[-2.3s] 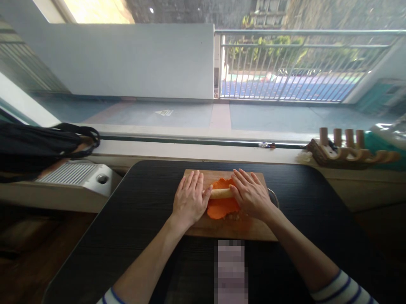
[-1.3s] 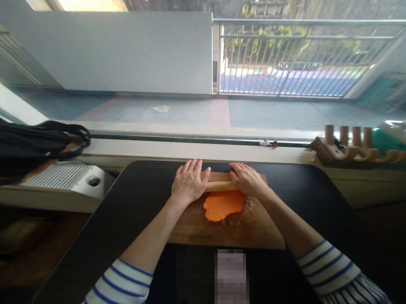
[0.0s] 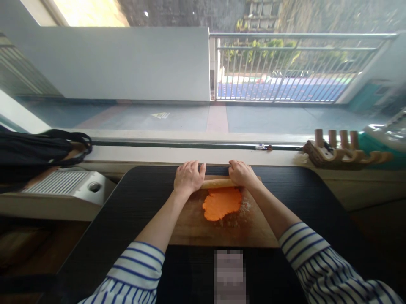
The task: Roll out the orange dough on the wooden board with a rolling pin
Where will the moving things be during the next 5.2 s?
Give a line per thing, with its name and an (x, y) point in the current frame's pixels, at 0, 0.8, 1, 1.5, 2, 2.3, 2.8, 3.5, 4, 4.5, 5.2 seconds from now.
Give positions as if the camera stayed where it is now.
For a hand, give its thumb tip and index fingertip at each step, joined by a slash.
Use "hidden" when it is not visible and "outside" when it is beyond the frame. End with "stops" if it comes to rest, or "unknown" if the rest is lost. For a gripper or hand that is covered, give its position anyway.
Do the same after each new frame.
wooden rolling pin: (217, 183) (219, 192) (219, 189) (218, 185) (220, 191) (222, 196) (224, 194) (224, 195) (225, 200) (224, 191) (224, 198)
left hand: (205, 165)/(200, 166) (207, 180)/(202, 173) (207, 175)/(203, 170) (208, 169)/(204, 169) (208, 179)/(203, 174) (209, 187)/(204, 178) (211, 182)/(206, 174) (211, 184)/(208, 179) (211, 193)/(206, 180) (211, 181)/(208, 174) (212, 193)/(209, 180)
right hand: (232, 168)/(228, 165) (234, 183)/(231, 175) (232, 177)/(230, 170) (231, 171)/(228, 166) (234, 180)/(230, 171) (237, 191)/(234, 180) (236, 185)/(236, 175) (238, 187)/(238, 176) (239, 201)/(238, 186) (236, 181)/(234, 172) (236, 194)/(236, 181)

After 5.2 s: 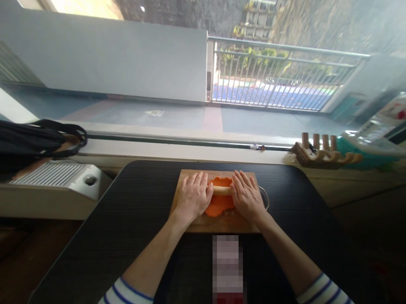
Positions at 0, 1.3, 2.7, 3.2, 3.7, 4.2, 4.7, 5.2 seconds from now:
wooden rolling pin: (221, 191) (229, 199) (229, 185) (230, 197) (229, 188) (228, 182) stops
left hand: (211, 185)/(207, 175) (219, 200)/(215, 192) (223, 173)/(216, 165) (223, 191)/(218, 178) (222, 179)/(217, 169) (221, 170)/(215, 163) (219, 164)/(214, 161) (219, 163)/(215, 162)
right hand: (233, 186)/(232, 175) (248, 207)/(244, 201) (241, 173)/(238, 165) (244, 194)/(243, 183) (243, 178)/(240, 169) (241, 168)/(237, 163) (240, 165)/(237, 163) (240, 165)/(238, 166)

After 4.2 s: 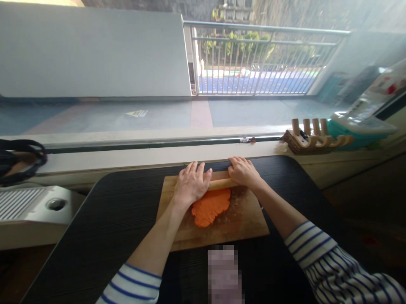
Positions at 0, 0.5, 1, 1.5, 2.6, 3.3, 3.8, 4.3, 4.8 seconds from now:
wooden rolling pin: (219, 183) (217, 182) (216, 181) (219, 191) (219, 210) (216, 220) (204, 208) (202, 207) (202, 211)
left hand: (210, 172)/(203, 164) (207, 165)/(202, 162) (207, 164)/(203, 163) (210, 179)/(203, 170) (208, 210)/(205, 192) (201, 222)/(205, 208) (188, 218)/(188, 212) (190, 216)/(186, 210) (187, 216)/(181, 199)
right hand: (232, 167)/(228, 161) (231, 163)/(228, 161) (230, 163)/(228, 164) (233, 179)/(230, 175) (236, 216)/(230, 202) (241, 233)/(229, 221) (223, 209)/(215, 206) (211, 182)/(207, 177) (208, 187)/(205, 175)

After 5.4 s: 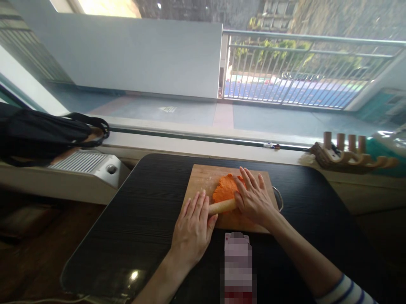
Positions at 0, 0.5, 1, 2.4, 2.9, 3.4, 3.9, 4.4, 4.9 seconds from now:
wooden rolling pin: (222, 207) (222, 197) (222, 193) (225, 171) (228, 168) (243, 166) (247, 166) (247, 166) (250, 167)
left hand: (215, 218)/(210, 198) (212, 194)/(204, 177) (210, 180)/(206, 167) (201, 181)/(197, 184) (221, 200)/(217, 191) (218, 182)/(211, 175) (220, 171)/(215, 169) (227, 172)/(223, 169) (233, 184)/(230, 169)
right hand: (237, 193)/(234, 178) (232, 177)/(228, 167) (233, 178)/(231, 167) (234, 180)/(234, 175) (233, 176)/(234, 173) (238, 178)/(244, 175) (241, 177)/(243, 173) (238, 176)/(241, 173) (241, 176)/(240, 170)

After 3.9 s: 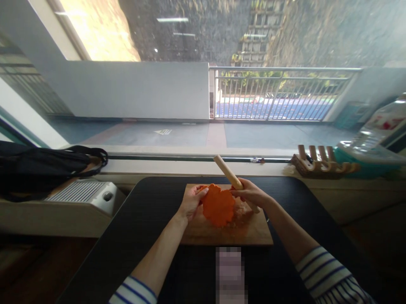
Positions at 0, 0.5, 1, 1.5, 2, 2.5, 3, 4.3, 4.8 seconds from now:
wooden rolling pin: (234, 182) (234, 182) (237, 182) (234, 184) (231, 186) (229, 192) (226, 197) (229, 192) (229, 196)
orange dough: (219, 206) (221, 209) (225, 208) (223, 210) (222, 209) (225, 209) stops
left hand: (210, 189)/(207, 187) (216, 189)/(214, 186) (222, 199)/(220, 186) (220, 198)/(219, 187) (222, 196)/(223, 189) (231, 224)/(228, 196) (231, 229)/(227, 199) (232, 223)/(225, 201) (233, 225)/(225, 204)
right hand: (230, 192)/(232, 188) (227, 191)/(231, 189) (229, 192)/(229, 186) (229, 196)/(228, 190) (233, 199)/(234, 196) (236, 205)/(226, 192) (235, 208)/(223, 195) (234, 204)/(234, 197) (236, 207)/(234, 201)

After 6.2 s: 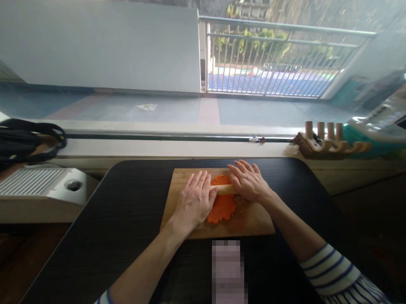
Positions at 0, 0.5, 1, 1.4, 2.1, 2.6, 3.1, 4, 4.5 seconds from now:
wooden rolling pin: (223, 190) (222, 192) (222, 200) (223, 193) (223, 202) (222, 196) (223, 192) (223, 202) (223, 193)
left hand: (216, 189)/(211, 176) (215, 190)/(213, 177) (215, 205)/(215, 188) (217, 190)/(214, 175) (216, 211)/(215, 192) (217, 194)/(215, 179) (217, 189)/(214, 176) (217, 208)/(215, 191) (217, 188)/(214, 175)
right hand: (232, 176)/(228, 167) (234, 180)/(232, 167) (237, 195)/(234, 179) (235, 180)/(233, 167) (237, 198)/(236, 182) (235, 184)/(234, 172) (233, 179)/(233, 168) (236, 197)/(236, 180) (234, 179)/(234, 168)

